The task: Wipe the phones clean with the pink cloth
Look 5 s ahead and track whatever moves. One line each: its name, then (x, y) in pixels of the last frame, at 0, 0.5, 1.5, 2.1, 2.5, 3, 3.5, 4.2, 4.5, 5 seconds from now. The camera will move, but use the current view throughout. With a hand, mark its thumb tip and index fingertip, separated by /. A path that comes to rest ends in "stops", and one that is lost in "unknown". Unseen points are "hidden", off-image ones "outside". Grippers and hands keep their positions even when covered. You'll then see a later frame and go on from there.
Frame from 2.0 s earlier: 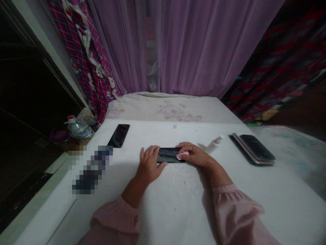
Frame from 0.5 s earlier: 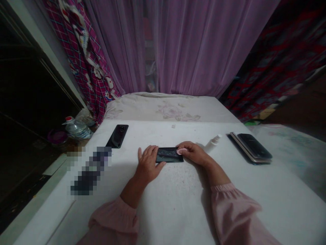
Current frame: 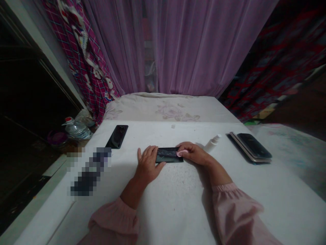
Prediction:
small pink cloth: (181, 153) (182, 155) (180, 153) (178, 149) (179, 157) (175, 147) (169, 155) (166, 156) (163, 154) (165, 156)
right hand: (178, 154)/(177, 155) (178, 157)/(179, 158) (177, 154)/(176, 156) (176, 148)/(174, 149) (176, 158)/(176, 159) (174, 147)/(172, 148) (167, 155)/(166, 156) (164, 154)/(163, 156) (162, 153)/(161, 153) (162, 155)/(161, 156)

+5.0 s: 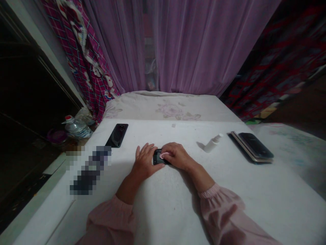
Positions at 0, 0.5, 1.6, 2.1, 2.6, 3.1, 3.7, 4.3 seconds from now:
small pink cloth: (165, 155) (162, 149) (172, 156) (170, 150) (178, 156) (175, 147) (178, 146) (174, 148)
right hand: (162, 154)/(160, 155) (161, 148)/(161, 148) (168, 158)/(167, 159) (168, 150)/(166, 150) (175, 159)/(174, 159) (173, 147)/(171, 147) (176, 146)/(175, 147) (173, 147)/(172, 149)

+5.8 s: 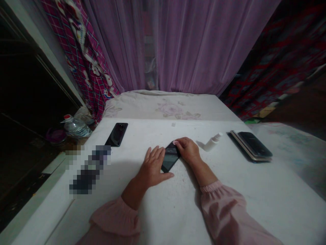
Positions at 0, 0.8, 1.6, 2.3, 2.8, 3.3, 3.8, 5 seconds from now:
black smartphone: (170, 156) (173, 157) (174, 156) (174, 156) (174, 154) (174, 154) (173, 154) (170, 148)
small pink cloth: (175, 143) (172, 144) (171, 142) (173, 142) (177, 152) (173, 142) (178, 150) (170, 146)
left hand: (173, 176)/(167, 150) (173, 172)/(171, 155) (174, 171)/(174, 155) (174, 171)/(174, 155) (176, 170)/(173, 155) (177, 169)/(173, 155) (176, 167)/(172, 154) (170, 161)/(172, 163)
right hand: (176, 142)/(174, 143) (173, 143)/(171, 143) (173, 141)/(171, 142) (173, 142)/(171, 142) (174, 153)/(173, 153) (173, 141)/(171, 141) (174, 151)/(173, 151) (168, 146)/(167, 145)

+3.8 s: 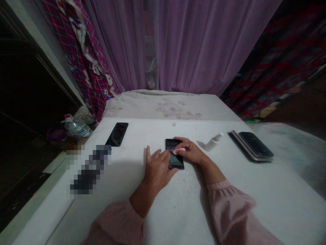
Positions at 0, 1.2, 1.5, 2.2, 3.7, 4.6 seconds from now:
black smartphone: (174, 154) (171, 148) stops
small pink cloth: (179, 150) (171, 146) (171, 149) (171, 152) (168, 145) (175, 142)
left hand: (177, 167)/(173, 154) (171, 161)/(173, 163) (172, 163)/(173, 162) (171, 161)/(172, 163) (172, 161)/(173, 164) (168, 161)/(164, 153)
right hand: (175, 151)/(174, 151) (169, 146)/(168, 145) (168, 149)/(167, 147) (167, 153)/(165, 151) (168, 146)/(166, 144) (175, 141)/(173, 140)

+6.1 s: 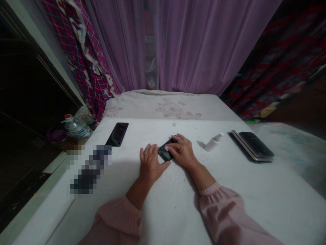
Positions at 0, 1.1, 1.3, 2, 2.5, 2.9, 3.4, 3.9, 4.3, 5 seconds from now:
right hand: (169, 148)/(166, 146) (166, 155)/(163, 153) (170, 150)/(169, 148) (166, 156)/(163, 154) (174, 152)/(169, 151) (170, 155)/(165, 153) (171, 153)/(166, 152) (172, 146)/(168, 145) (166, 151)/(162, 150) (170, 146)/(167, 143)

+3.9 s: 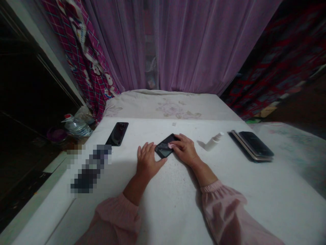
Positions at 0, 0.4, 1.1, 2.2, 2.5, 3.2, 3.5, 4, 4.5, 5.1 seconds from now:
small pink cloth: (172, 146) (166, 150) (169, 145) (177, 138) (179, 135) (170, 142) (178, 143) (174, 145) (165, 149) (182, 144)
left hand: (163, 158)/(157, 146) (163, 158)/(158, 145) (161, 158)/(157, 146) (161, 159)/(158, 144) (158, 157)/(160, 142) (158, 150)/(160, 146) stops
right hand: (172, 146)/(168, 144) (166, 150)/(163, 149) (171, 145)/(168, 143) (177, 137)/(175, 137) (180, 136)/(177, 135) (171, 142)/(169, 141) (178, 139)/(176, 139) (178, 143)/(174, 141) (169, 147)/(166, 145) (185, 142)/(181, 140)

